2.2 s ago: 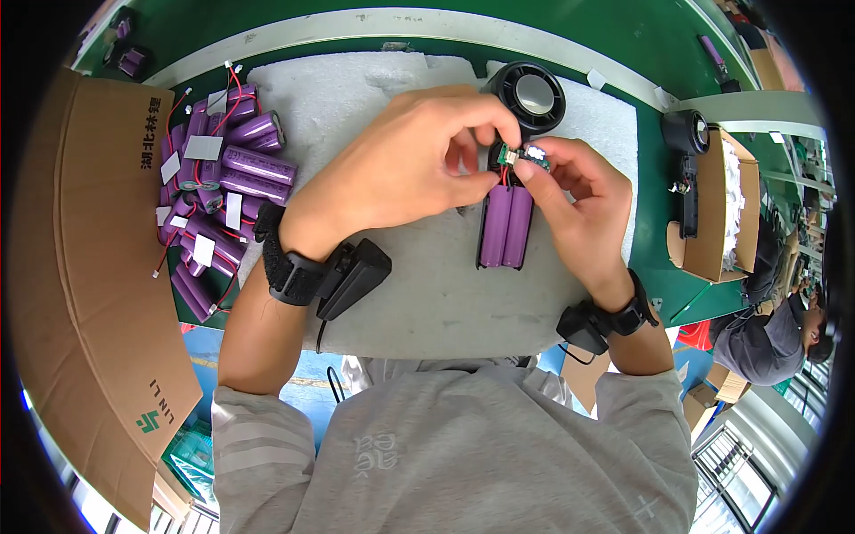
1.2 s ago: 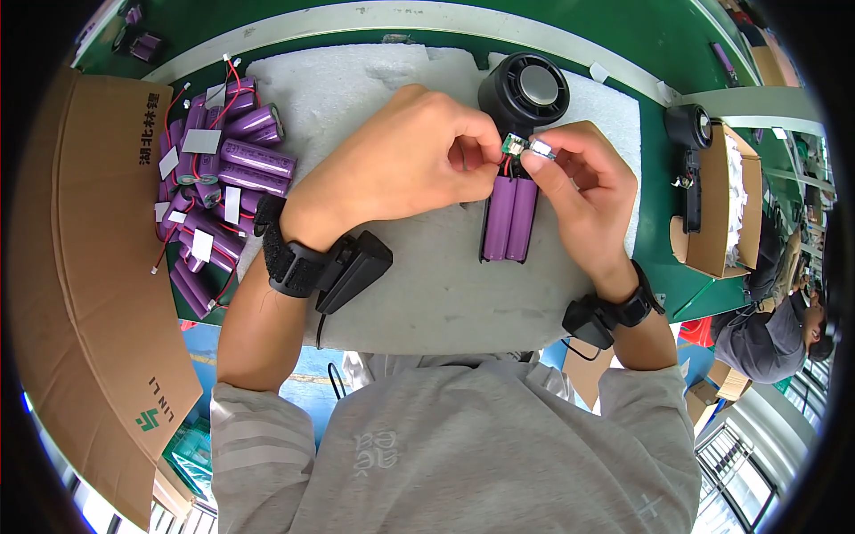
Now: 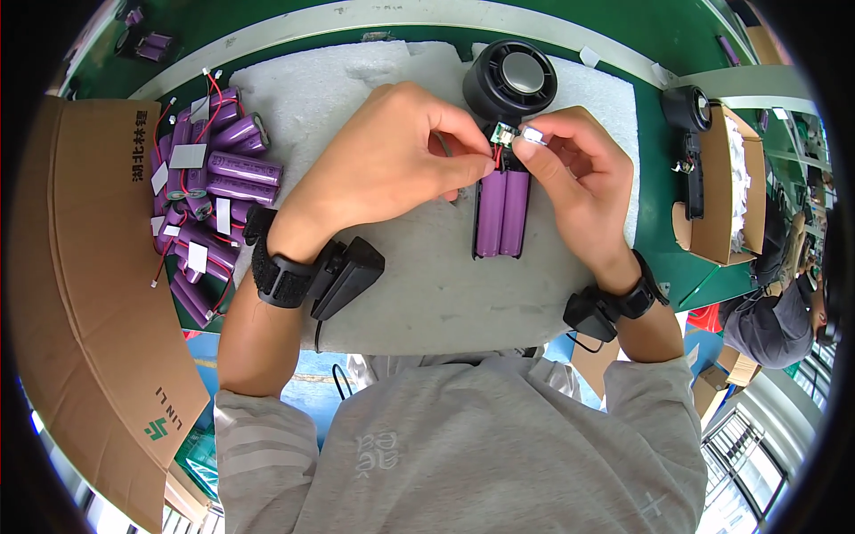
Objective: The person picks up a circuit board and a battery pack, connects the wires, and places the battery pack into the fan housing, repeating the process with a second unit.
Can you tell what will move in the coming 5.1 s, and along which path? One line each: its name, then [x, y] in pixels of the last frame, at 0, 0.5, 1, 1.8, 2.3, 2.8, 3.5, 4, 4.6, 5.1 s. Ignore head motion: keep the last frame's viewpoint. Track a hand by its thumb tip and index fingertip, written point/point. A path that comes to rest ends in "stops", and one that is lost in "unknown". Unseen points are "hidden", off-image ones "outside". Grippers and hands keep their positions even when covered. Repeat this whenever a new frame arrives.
small green circuit board: [516, 136] [512, 138] [509, 147] [511, 156] [514, 147] [513, 146] [514, 148] [504, 170] [504, 160] [510, 158]
left hand: [488, 168]/[478, 169] [485, 159]/[469, 153] [483, 162]/[488, 148] [479, 162]/[500, 148] [490, 164]/[499, 144] [487, 165]/[493, 144] [483, 158]/[490, 152] [481, 179]/[487, 173] [485, 173]/[485, 156] [485, 171]/[488, 145]
right hand: [521, 146]/[522, 127] [518, 153]/[518, 129] [517, 157]/[516, 136] [519, 166]/[518, 143] [524, 161]/[522, 130] [522, 158]/[519, 126] [523, 153]/[521, 129] [517, 172]/[517, 148] [520, 168]/[517, 145] [523, 166]/[523, 138]

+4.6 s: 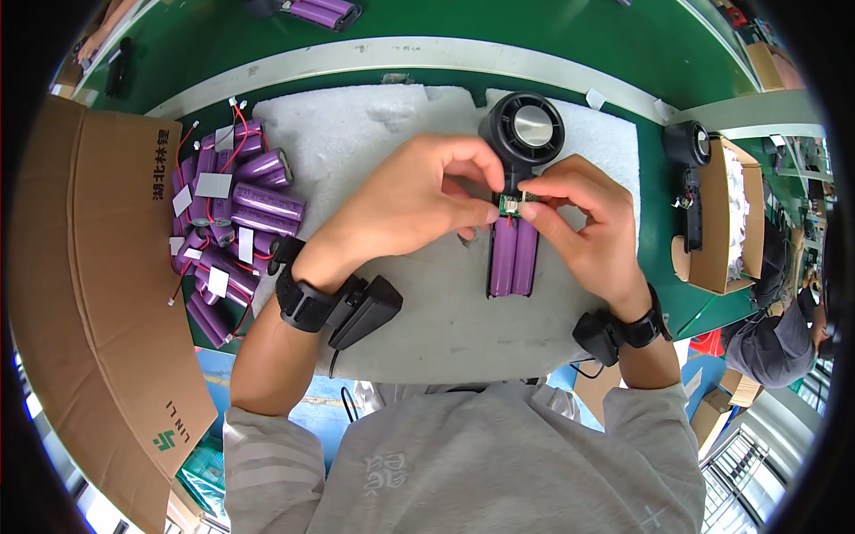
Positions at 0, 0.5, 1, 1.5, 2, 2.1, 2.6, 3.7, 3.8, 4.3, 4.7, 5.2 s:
left hand: [493, 217]/[494, 201] [493, 215]/[497, 190] [498, 219]/[503, 194] [498, 215]/[502, 190] [492, 204]/[504, 191] [486, 200]/[510, 190] [476, 212]/[525, 204] [507, 212]/[527, 196] [510, 209]/[530, 192] [513, 205]/[525, 192] [509, 204]/[521, 191] [518, 206]/[528, 196]
right hand: [526, 212]/[523, 190] [529, 210]/[529, 184] [527, 213]/[528, 188] [528, 211]/[531, 188] [525, 208]/[531, 184] [524, 207]/[535, 185] [542, 214]/[547, 191] [533, 210]/[530, 172] [533, 209]/[532, 171] [514, 232]/[526, 222] [520, 224]/[526, 216] [535, 230]/[537, 223]

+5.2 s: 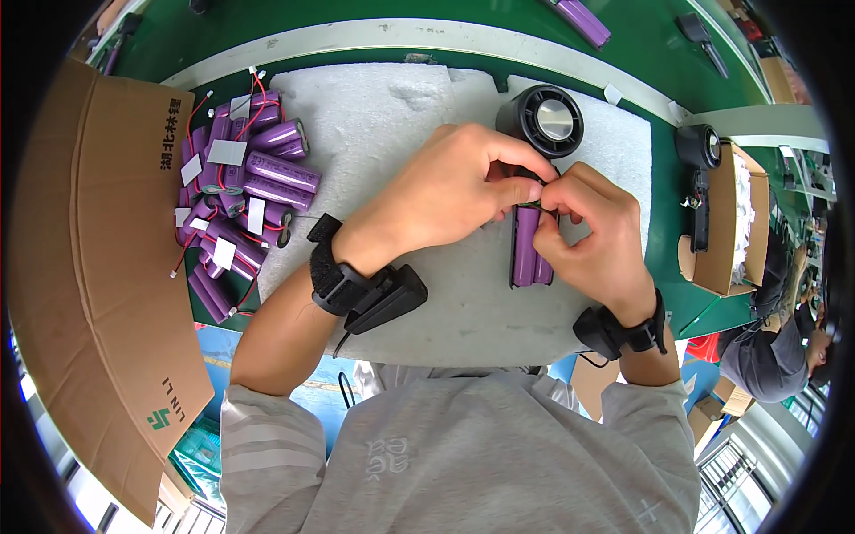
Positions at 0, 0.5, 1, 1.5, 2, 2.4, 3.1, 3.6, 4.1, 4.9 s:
black handheld fan with purple battery pack: [537, 184] [539, 181] [536, 188] [522, 92] outside outside stops
black handheld fan with purple battery pack: hidden hidden outside outside outside outside [430, 2] [530, 159] [534, 150] [545, 151]
small green circuit board: hidden hidden hidden hidden hidden outside outside [505, 154] [503, 151] [520, 149]
left hand: [534, 190]/[544, 181] [535, 188]/[545, 179] [534, 195]/[545, 186] [497, 100]/[498, 75] [505, 113]/[509, 93] [510, 112]/[519, 106] [475, 50]/[439, 37] [507, 175]/[520, 159] [472, 160]/[492, 141] [516, 175]/[531, 139]
right hand: [548, 216]/[552, 208] [552, 215]/[551, 205] [536, 279]/[537, 231] [534, 190]/[527, 109] outside outside [525, 28]/[519, 29] [543, 198]/[536, 180] [531, 187]/[528, 158] [522, 183]/[520, 160]

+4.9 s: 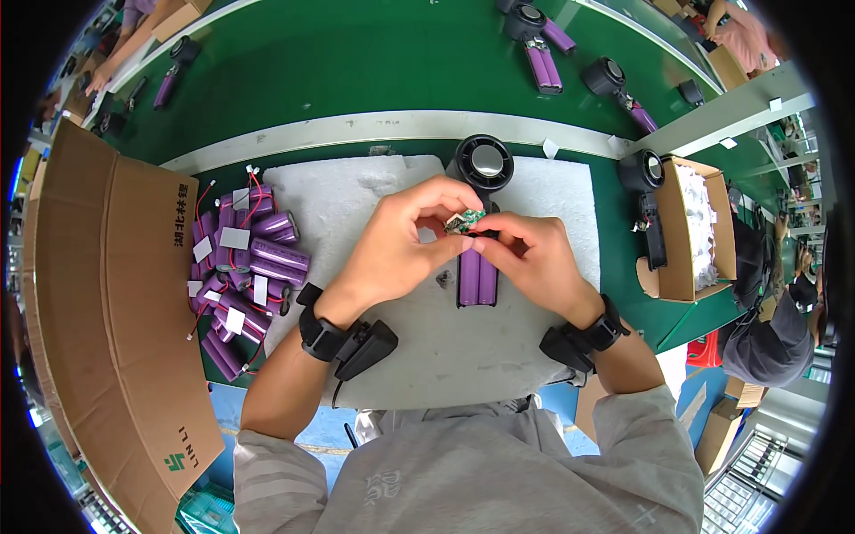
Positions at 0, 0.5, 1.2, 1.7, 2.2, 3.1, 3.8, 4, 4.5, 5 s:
black handheld fan with purple battery pack: [480, 220] [478, 225] [477, 224] [476, 225] [476, 227] [470, 233] stops
left hand: [469, 240]/[476, 209] [480, 245]/[485, 220] [472, 243]/[482, 213] [476, 242]/[481, 211] [478, 244]/[479, 212] [463, 244]/[485, 209] [462, 243]/[485, 204] [458, 246]/[459, 221] [458, 236]/[453, 229] [472, 246]/[460, 249]
right hand: [479, 245]/[474, 226] [485, 246]/[486, 239] [487, 240]/[490, 230] [489, 246]/[485, 221] [495, 239]/[494, 227] [482, 247]/[484, 236] [489, 228]/[493, 219] stops

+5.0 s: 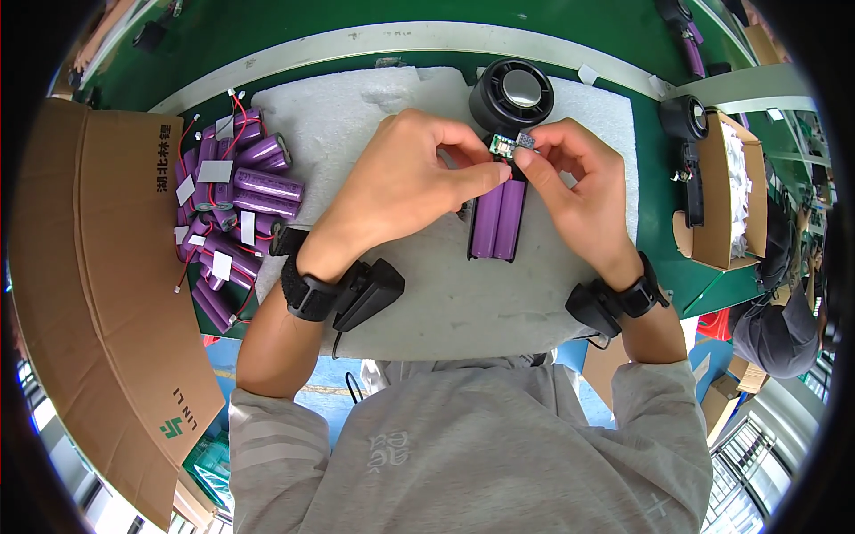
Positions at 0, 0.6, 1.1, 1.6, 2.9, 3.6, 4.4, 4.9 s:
small green circuit board: [510, 144] [511, 146] [512, 150] [513, 159] [515, 166] stops
left hand: [497, 173]/[481, 176] [487, 162]/[478, 158] [480, 167]/[477, 160] [486, 170]/[481, 166] [485, 171]/[488, 162] [487, 176]/[497, 164] [483, 185]/[503, 160] [491, 185]/[506, 156]
right hand: [518, 155]/[524, 144] [520, 161]/[526, 150] [518, 162]/[514, 141] [517, 165]/[511, 149] [517, 176]/[512, 158] [518, 178]/[511, 159] [520, 179]/[519, 157] [531, 172]/[523, 152]

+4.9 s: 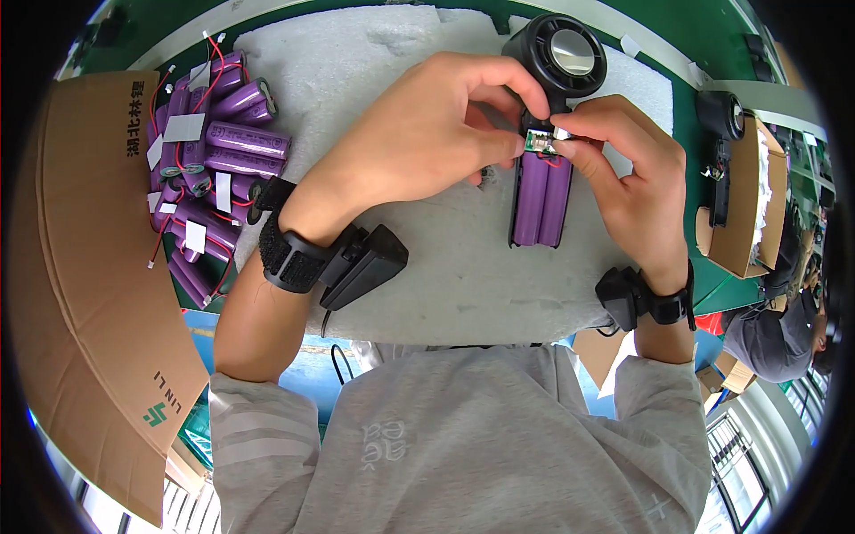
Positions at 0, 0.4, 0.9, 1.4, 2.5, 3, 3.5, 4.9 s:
black handheld fan with purple battery pack: [546, 129] [550, 131] [550, 135] [549, 138] [556, 142] [540, 140] [534, 122] [534, 113]
left hand: [518, 151]/[538, 120] [518, 151]/[538, 120] [536, 145]/[556, 119] [528, 148]/[542, 124] [518, 153]/[579, 116] [518, 141]/[542, 134] [526, 133]/[551, 103] [521, 110]/[547, 102]
right hand: [565, 142]/[560, 118] [568, 142]/[564, 119] [574, 144]/[563, 119] [572, 144]/[562, 118] [580, 139]/[584, 122] [570, 156]/[562, 116] [572, 146]/[557, 78] [529, 141]/[529, 129]

